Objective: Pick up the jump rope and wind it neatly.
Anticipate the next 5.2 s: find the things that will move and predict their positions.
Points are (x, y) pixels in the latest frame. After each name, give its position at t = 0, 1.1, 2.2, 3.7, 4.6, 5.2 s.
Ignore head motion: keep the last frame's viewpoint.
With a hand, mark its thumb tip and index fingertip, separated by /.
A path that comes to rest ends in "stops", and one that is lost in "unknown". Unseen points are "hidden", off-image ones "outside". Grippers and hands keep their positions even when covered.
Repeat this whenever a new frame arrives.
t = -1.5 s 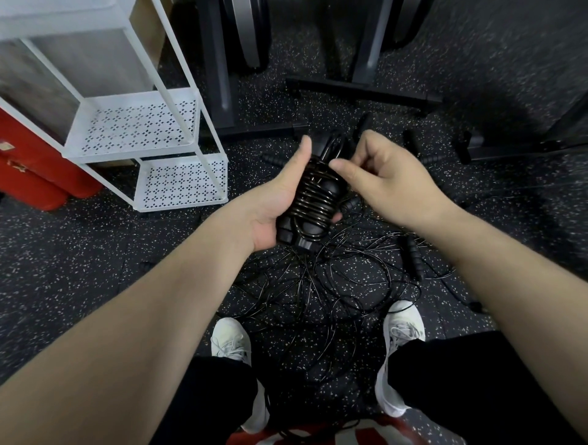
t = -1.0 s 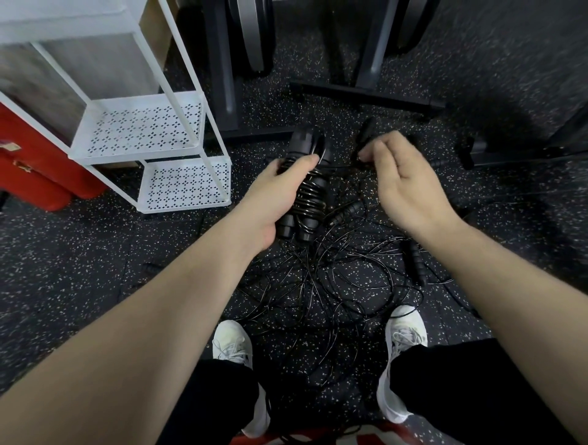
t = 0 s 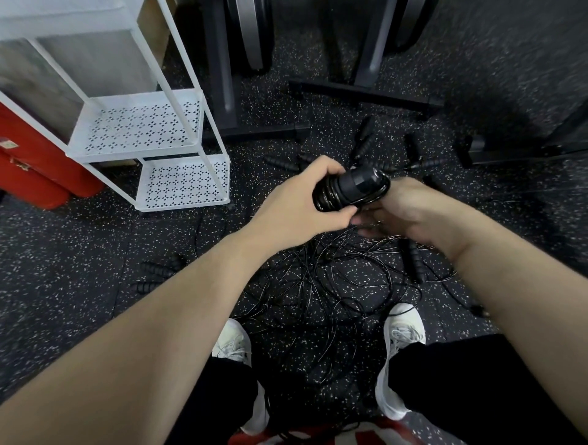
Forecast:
black jump rope with foam handles: (347, 188) (312, 186) (313, 192) (315, 194) (312, 174) (324, 178)
left hand: (354, 212)/(347, 182) (309, 156)/(316, 167) (321, 170)/(323, 160) (325, 168)/(322, 156) (324, 167)/(304, 167) (338, 173)/(317, 168)
right hand: (359, 192)/(349, 201) (349, 163)/(353, 148) (338, 170)/(339, 141) (330, 171)/(333, 144) (327, 164)/(324, 149) (337, 157)/(336, 157)

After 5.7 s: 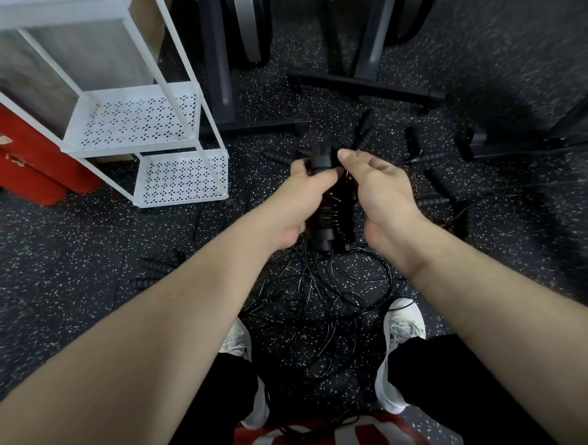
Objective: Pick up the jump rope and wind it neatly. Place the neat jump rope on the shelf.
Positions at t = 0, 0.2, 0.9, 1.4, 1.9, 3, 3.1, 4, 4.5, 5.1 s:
black jump rope with foam handles: (329, 200) (321, 197) (311, 199) (307, 196) (290, 195) hidden hidden hidden hidden hidden
left hand: (340, 169)/(327, 166) (342, 174)/(333, 163) (355, 206)/(334, 185) (348, 197)/(317, 172) (330, 206)/(286, 148) unknown
right hand: (340, 154)/(338, 162) (331, 154)/(330, 159) (320, 162)/(313, 172) (316, 173)/(308, 179) (295, 169)/(302, 159) unknown

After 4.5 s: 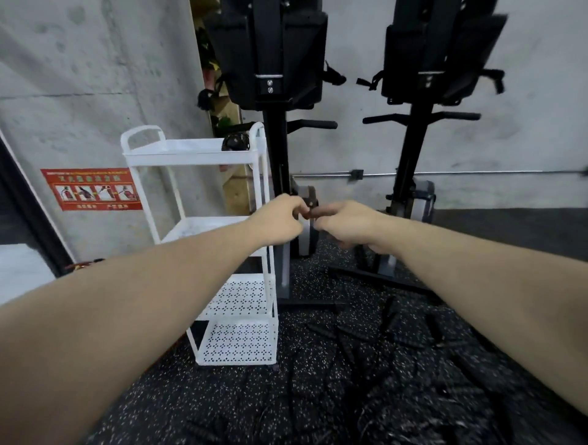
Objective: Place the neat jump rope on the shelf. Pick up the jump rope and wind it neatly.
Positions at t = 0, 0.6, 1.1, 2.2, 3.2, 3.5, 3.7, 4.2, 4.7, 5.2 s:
black jump rope with foam handles: hidden hidden hidden hidden (400, 437) (385, 442) outside (379, 437) (396, 422) (423, 414)
left hand: (296, 223)/(305, 219) (395, 394)/(394, 378) (378, 431)/(372, 431) (360, 436)/outside (392, 444)/(396, 438) outside/(361, 441) (368, 441)/(350, 436) (370, 409)/(376, 418) (390, 373)/(400, 383) (413, 370)/(425, 377)
right hand: (315, 218)/(304, 211) (409, 372)/(391, 369) (406, 433)/(400, 436) (377, 430)/(377, 436) (398, 415)/(393, 419) (405, 433)/(402, 434) (405, 439)/(401, 437) (409, 421)/(432, 413) (402, 386)/(385, 412) (422, 406)/(427, 442)

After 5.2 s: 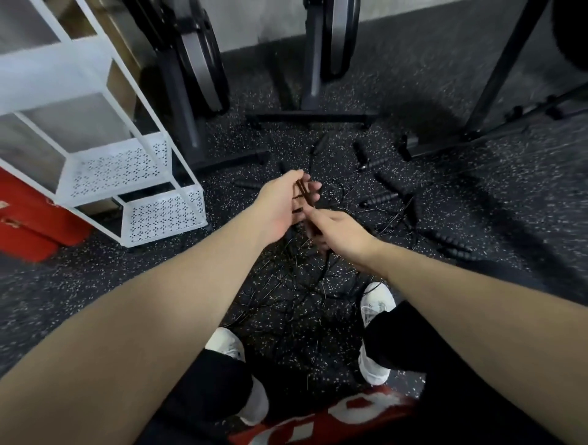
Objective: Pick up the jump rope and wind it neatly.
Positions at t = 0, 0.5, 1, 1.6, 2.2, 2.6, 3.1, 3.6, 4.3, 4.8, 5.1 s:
black jump rope with foam handles: (308, 211) (310, 239) (314, 262) (313, 270) (325, 299) (295, 318) (302, 316) (330, 289) (309, 267) (280, 252) (251, 257)
left hand: (299, 174)/(309, 178) (312, 167)/(315, 180) (335, 162)/(324, 185) (317, 49)/(327, 73) (339, 270)/(324, 265) (307, 265)/(313, 296) (269, 192)/(284, 219) (335, 247)/(346, 261) (315, 289)/(312, 253) (294, 265)/(285, 250) (274, 252)/(267, 257)
right hand: (303, 204)/(309, 234) (318, 226)/(303, 259) (313, 259)/(317, 297) (277, 238)/(284, 209) (337, 182)/(332, 206) (366, 174)/(344, 189) (269, 316)/(285, 250) (318, 248)/(321, 248) (373, 210)/(376, 204) (351, 230)/(353, 240) (311, 279)/(294, 254)

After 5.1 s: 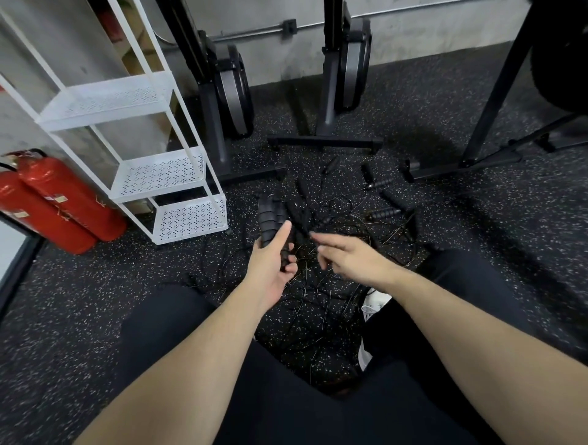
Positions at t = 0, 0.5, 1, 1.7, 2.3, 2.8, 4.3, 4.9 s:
black jump rope with foam handles: (275, 229) (280, 231) (270, 230) (281, 230) (316, 250) (342, 303) (300, 256) (300, 231)
left hand: (292, 225)/(286, 233) (297, 243)/(298, 243) (286, 242)/(285, 242) (279, 248)/(295, 247) (305, 274)/(331, 266) (321, 324)/(323, 298) (309, 273)/(298, 258) (312, 262)/(299, 234)
right hand: (319, 247)/(307, 229) (301, 261)/(288, 244) (310, 262)/(300, 267) (325, 256)/(329, 267) (331, 255)/(342, 259) (324, 271)/(336, 267) (303, 259)/(311, 273) (306, 253)/(307, 257)

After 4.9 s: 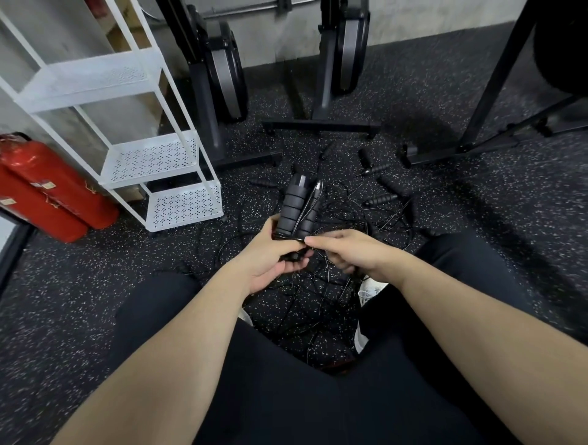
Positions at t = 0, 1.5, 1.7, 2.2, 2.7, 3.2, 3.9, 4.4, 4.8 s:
black jump rope with foam handles: (298, 216) (293, 202) (283, 195) (316, 224) (329, 279) (315, 267) (297, 231) (297, 213) (302, 219)
left hand: (309, 247)/(296, 219) (284, 208)/(293, 216) (269, 201)/(287, 208) (298, 225)/(313, 234) (313, 271)/(313, 265) (318, 268)/(313, 253) (296, 233)/(292, 218) (284, 214)/(288, 213) (287, 209)/(297, 220)
right hand: (304, 238)/(304, 242) (310, 230)/(309, 250) (318, 234)/(307, 247) (313, 249)/(334, 252) (321, 256)/(324, 255) (317, 249)/(313, 246) (313, 237)/(315, 249) (308, 238)/(311, 257) (306, 240)/(315, 259)

